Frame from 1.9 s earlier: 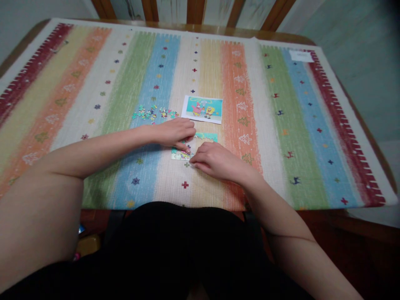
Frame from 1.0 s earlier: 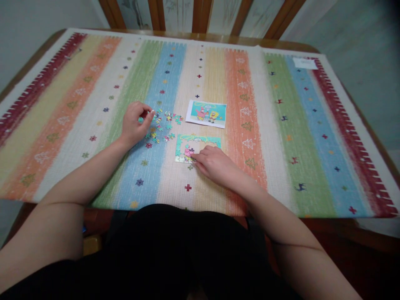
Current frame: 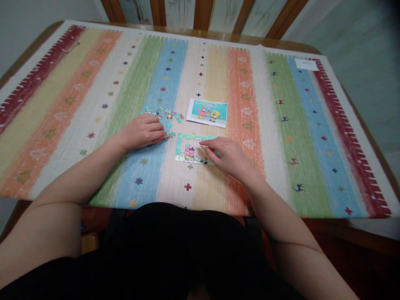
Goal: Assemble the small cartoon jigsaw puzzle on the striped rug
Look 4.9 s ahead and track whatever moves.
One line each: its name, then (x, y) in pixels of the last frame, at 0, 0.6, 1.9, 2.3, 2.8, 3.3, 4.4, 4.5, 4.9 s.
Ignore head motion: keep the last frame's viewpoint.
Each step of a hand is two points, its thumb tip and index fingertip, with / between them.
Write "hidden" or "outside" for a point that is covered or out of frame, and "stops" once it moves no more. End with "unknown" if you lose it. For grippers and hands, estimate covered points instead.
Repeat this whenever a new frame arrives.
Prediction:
small pink and teal jigsaw piece: (167, 136) (194, 144) (190, 149) (191, 147) (191, 147) (192, 148) (193, 145) stops
left hand: (166, 137)/(162, 138) (187, 146)/(190, 151) (187, 159)/(188, 153) (186, 160)/(188, 155) (184, 155)/(183, 154) (182, 157)/(190, 153) (184, 158)/(187, 154) (184, 158)/(188, 154) (184, 160)/(191, 157)
right hand: (204, 148)/(199, 147) (193, 139)/(199, 151) (191, 144)/(193, 144) (202, 143)/(201, 145) (202, 153)/(200, 154) (198, 149)/(196, 148) (194, 142)/(194, 143) stops

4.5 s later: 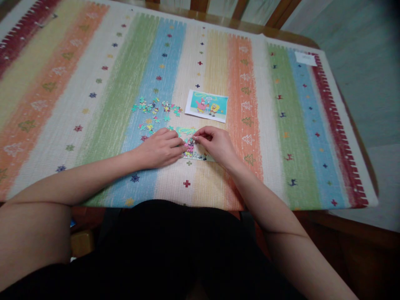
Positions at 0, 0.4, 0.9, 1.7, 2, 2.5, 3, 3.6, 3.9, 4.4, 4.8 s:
left hand: (182, 154)/(187, 150) (183, 157)/(190, 154) (181, 139)/(186, 138) (192, 137)/(189, 136) (184, 136)/(185, 134) (183, 144)/(184, 141) stops
right hand: (194, 137)/(193, 138) (195, 137)/(193, 138) (193, 136)/(191, 136) (193, 140)/(191, 137) (192, 140)/(189, 139) (193, 141)/(188, 140) (195, 139)/(190, 139) (193, 141)/(190, 141) (193, 141)/(193, 141) (192, 140)/(194, 139) (187, 138)/(185, 139)

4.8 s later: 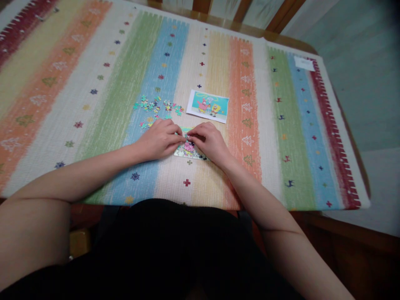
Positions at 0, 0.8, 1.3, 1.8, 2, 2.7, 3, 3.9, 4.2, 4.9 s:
left hand: (181, 143)/(185, 142) (180, 142)/(183, 142) (180, 139)/(184, 137) (186, 138)/(187, 133) (186, 138)/(187, 133) (189, 136)/(185, 134) (170, 119)/(168, 119) (168, 104)/(170, 100) (173, 103)/(173, 100) (176, 110)/(175, 105)
right hand: (188, 138)/(186, 138) (193, 137)/(189, 138) (192, 138)/(189, 138) (191, 138)/(190, 138) (191, 138)/(190, 138) (192, 135)/(190, 137) (211, 130)/(205, 131) (222, 126)/(216, 130) stops

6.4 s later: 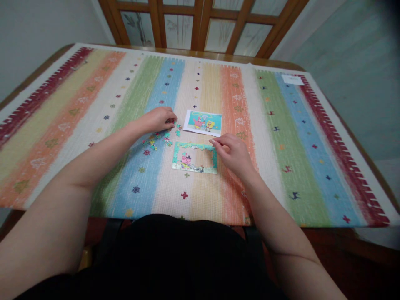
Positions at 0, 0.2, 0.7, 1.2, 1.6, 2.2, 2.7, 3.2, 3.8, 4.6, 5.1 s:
small multicolored jigsaw piece: (173, 121) (174, 120) (174, 121) (174, 119) (176, 113) (186, 152) (186, 157) (185, 157) (184, 154) stops
left hand: (173, 125)/(176, 124) (173, 125)/(175, 123) (174, 125)/(174, 122) (176, 123)/(174, 121) (176, 115)/(172, 118) (185, 151)/(183, 156) (188, 159)/(186, 158) (184, 159)/(184, 154) (182, 153)/(184, 152) stops
right hand: (213, 142)/(210, 146) (213, 141)/(210, 146) (211, 142)/(209, 147) (211, 143)/(208, 147) (210, 143)/(208, 148) (190, 158)/(188, 157) (188, 158)/(188, 159) (193, 156)/(190, 156) (188, 165)/(186, 165) stops

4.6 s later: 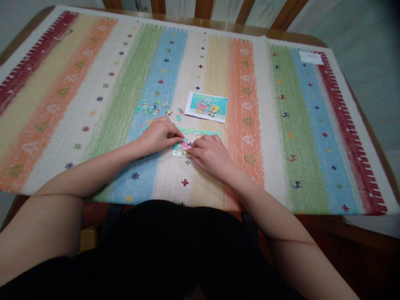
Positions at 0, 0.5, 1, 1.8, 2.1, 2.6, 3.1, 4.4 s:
left hand: (182, 140)/(183, 140) (183, 141)/(183, 139) (184, 143)/(181, 133) (176, 138)/(169, 141) (177, 138)/(171, 141) (178, 140)/(170, 142) (178, 140)/(167, 142) (186, 161)/(194, 135)
right hand: (188, 154)/(188, 154) (189, 154)/(188, 155) (189, 154)/(188, 154) (184, 156)/(182, 143) (182, 159)/(182, 145) (182, 156)/(182, 145) (182, 155)/(180, 146) (208, 163)/(212, 133)

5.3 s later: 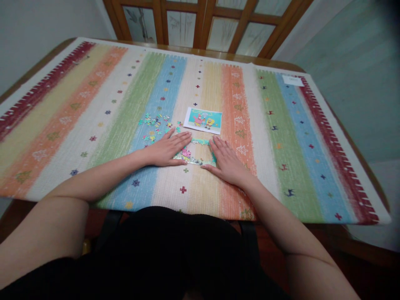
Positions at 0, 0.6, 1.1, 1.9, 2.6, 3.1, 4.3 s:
left hand: (186, 164)/(193, 140) (184, 165)/(192, 142) (160, 137)/(158, 132) (164, 138)/(164, 133) (149, 138)/(148, 132) (153, 142)/(151, 133) (158, 129)/(160, 121)
right hand: (202, 167)/(208, 140) (209, 162)/(212, 139) (211, 160)/(213, 138) (213, 160)/(214, 137) (214, 159)/(215, 136) stops

